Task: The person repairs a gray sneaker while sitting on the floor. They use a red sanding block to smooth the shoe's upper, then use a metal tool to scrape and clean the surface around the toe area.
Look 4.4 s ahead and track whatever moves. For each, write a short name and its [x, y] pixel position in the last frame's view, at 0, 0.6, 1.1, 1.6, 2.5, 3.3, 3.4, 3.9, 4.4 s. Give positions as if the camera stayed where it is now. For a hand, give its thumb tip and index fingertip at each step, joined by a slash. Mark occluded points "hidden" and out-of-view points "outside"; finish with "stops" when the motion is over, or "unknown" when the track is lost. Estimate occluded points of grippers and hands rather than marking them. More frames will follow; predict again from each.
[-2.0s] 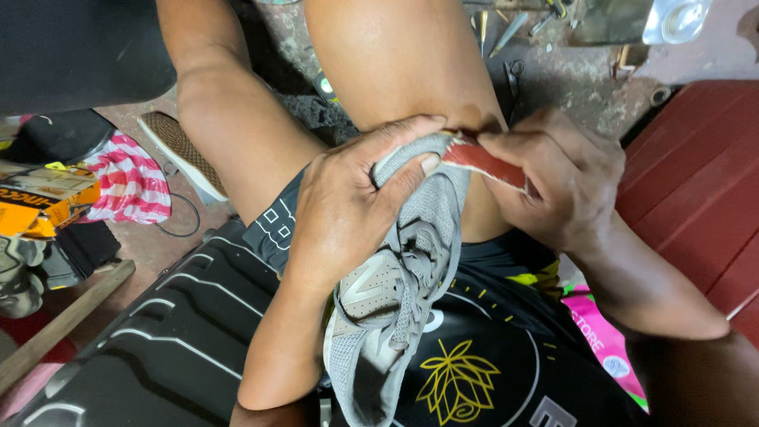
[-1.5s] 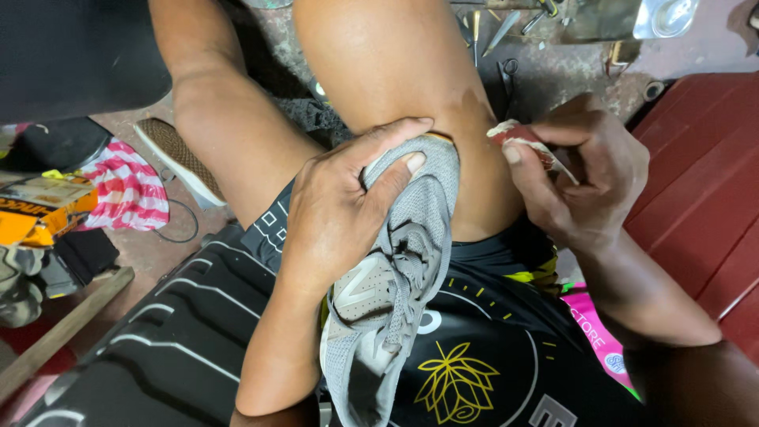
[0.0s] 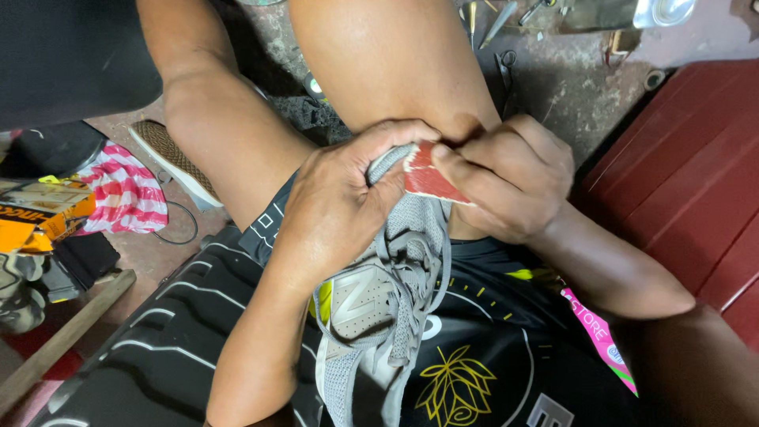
red sandpaper piece: [429, 176] [477, 186] [423, 173] [443, 185] [464, 152] [426, 172] [426, 173] [451, 183] [465, 126]
right hand: [452, 172]/[450, 156] [472, 167]/[486, 163] [444, 166]/[445, 158] [448, 165]/[449, 162] [447, 145]/[474, 132] [446, 158]/[445, 150] [442, 160]/[441, 149] [458, 170]/[455, 154] [466, 123]/[488, 115]

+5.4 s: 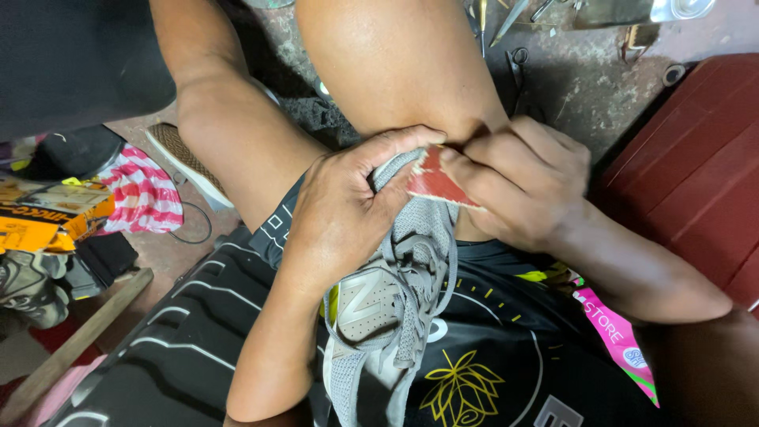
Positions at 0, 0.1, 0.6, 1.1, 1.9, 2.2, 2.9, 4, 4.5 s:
red sandpaper piece: [434, 180] [434, 178] [453, 186] [514, 99] [547, 133] [519, 132] [507, 116] [528, 74] [604, 80]
left hand: [415, 173]/[431, 132] [415, 172]/[430, 131] [411, 172]/[426, 134] [414, 170]/[430, 134] [438, 163]/[449, 125] [450, 152]/[457, 125] [452, 158]/[454, 136] [451, 156]/[461, 136] [414, 177]/[439, 146]
right hand: [452, 165]/[458, 162] [453, 164]/[458, 166] [456, 166]/[458, 166] [516, 96]/[528, 41] [509, 154]/[530, 130] [495, 155]/[505, 122] [477, 138]/[499, 101] [501, 93]/[516, 57] [579, 91]/[595, 61]

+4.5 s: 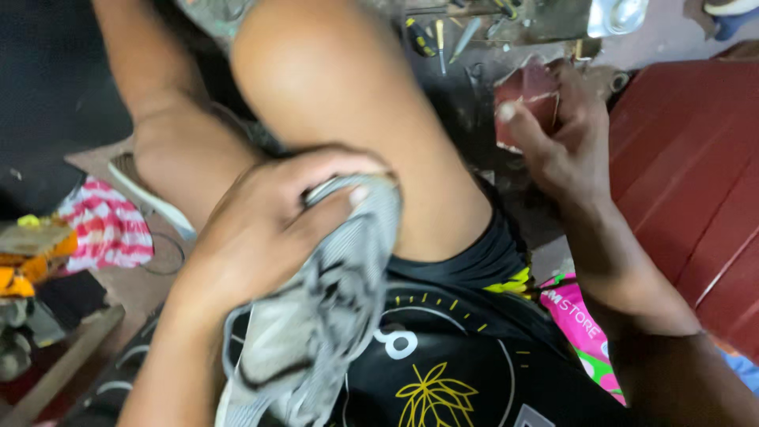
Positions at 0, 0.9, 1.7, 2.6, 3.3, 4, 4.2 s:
gray sneaker: [320, 314] [331, 316] [315, 331] [311, 334] [317, 334] stops
red sandpaper piece: [528, 102] [469, 78] [326, 201] [323, 230] [320, 256] [331, 237] [326, 259]
left hand: [349, 201]/[372, 171] [349, 195]/[368, 163] [371, 203]/[379, 176] stops
right hand: [507, 113]/[518, 85] [437, 178]/[439, 151] [390, 179]/[402, 150] [392, 182]/[401, 157] [396, 185]/[405, 157] stops

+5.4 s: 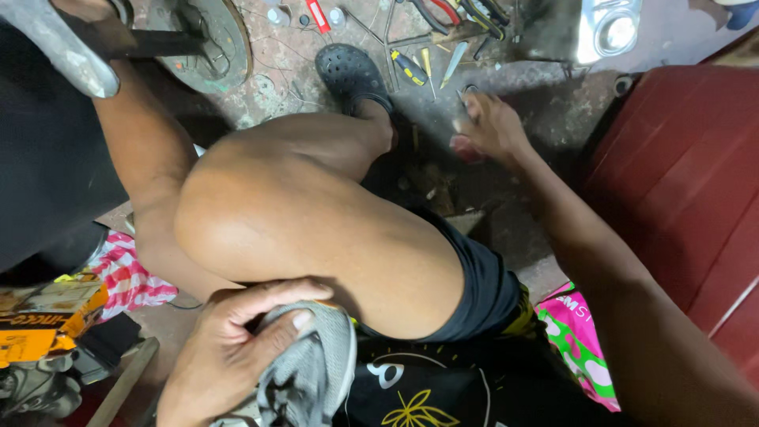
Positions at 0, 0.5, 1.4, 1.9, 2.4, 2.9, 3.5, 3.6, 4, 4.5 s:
gray sneaker: [306, 374] [327, 331] [318, 375] [314, 416] outside outside [285, 422] [286, 400] [265, 322] [242, 385]
red sandpaper piece: [464, 147] [424, 119] hidden hidden hidden hidden hidden hidden hidden hidden
small whitish wad: hidden hidden [444, 146] [448, 160] [378, 290] [367, 280] [427, 340] [404, 365] [331, 357] [303, 396]
left hand: [307, 319]/[323, 293] [324, 324]/[339, 299] [321, 336]/[338, 308] [325, 315]/[339, 286] [348, 313]/[353, 278] [351, 315]/[350, 278] [245, 329]/[252, 290] [215, 313]/[216, 274] [138, 294]/[132, 261] [147, 360]/[149, 310]

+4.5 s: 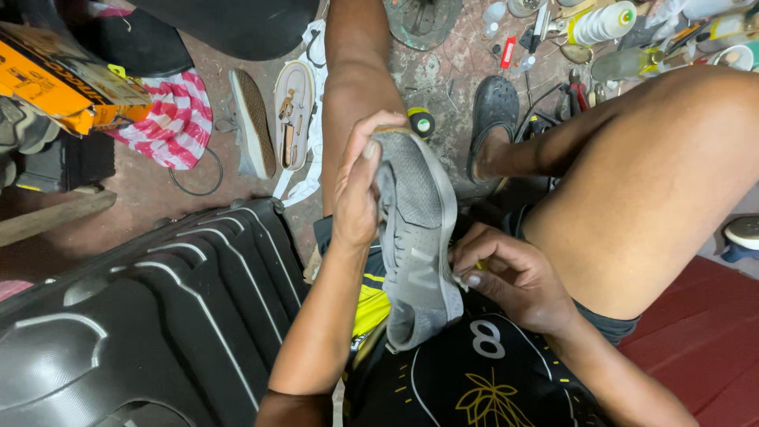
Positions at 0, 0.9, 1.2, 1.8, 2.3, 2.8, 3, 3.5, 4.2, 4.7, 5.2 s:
gray sneaker: [415, 235] [398, 230] [398, 238] [409, 215] [381, 184] [382, 213] [388, 212] [364, 211] [422, 200] [429, 211] [420, 197]
small whitish wad: [460, 281] [451, 240] [454, 245] [456, 228] [469, 294] [467, 299] [465, 304] [469, 323] hidden hidden [412, 288]
left hand: [379, 148]/[398, 116] [341, 175]/[345, 135] [337, 178]/[346, 142] [384, 246]/[388, 199] [366, 210]/[351, 158] [384, 267]/[354, 179] [390, 285]/[366, 186] [336, 299]/[374, 196] [352, 228]/[413, 209] [377, 285]/[353, 227] [360, 252]/[349, 221]
right hand: [460, 270]/[455, 264] [454, 234]/[447, 230] [456, 238]/[449, 233] [463, 220]/[456, 217] [477, 284]/[482, 280] [465, 292]/[471, 286] [462, 299]/[468, 293] [465, 310]/[472, 313] [432, 337]/[421, 327] [404, 313]/[401, 305] [416, 285]/[416, 279]

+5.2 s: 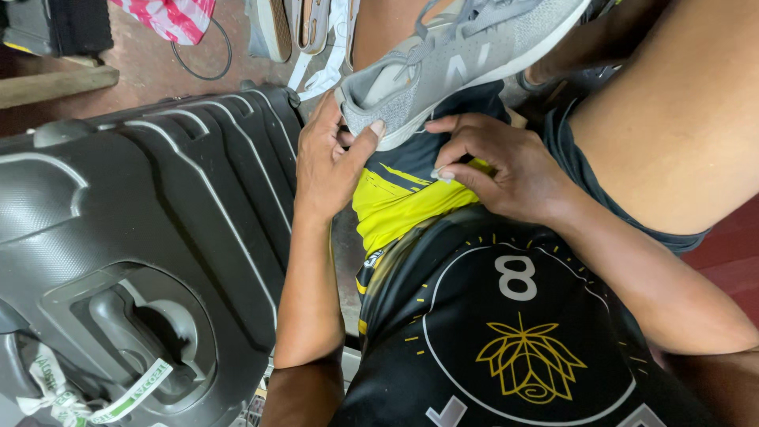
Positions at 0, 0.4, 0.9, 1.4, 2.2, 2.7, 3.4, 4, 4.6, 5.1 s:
gray sneaker: [463, 59] [471, 72] [417, 72] [422, 44] [435, 48] [429, 47] [432, 46] [436, 49] stops
small whitish wad: [439, 174] [440, 163] [455, 127] [463, 107] [465, 119] [466, 116] hidden hidden [455, 105] hidden
left hand: [380, 128]/[370, 89] [386, 137]/[374, 97] [415, 158]/[399, 143] [438, 122]/[413, 127] [447, 119]/[412, 126] [440, 107]/[416, 114] [443, 105]/[418, 114] stops
right hand: [443, 172]/[445, 163] [439, 162]/[443, 152] [459, 123]/[461, 115] [458, 115]/[472, 103] [457, 124]/[468, 107] [468, 112]/[471, 104] [454, 129]/[456, 123] [454, 127]/[449, 119] [458, 99]/[466, 93] [456, 123]/[463, 116]

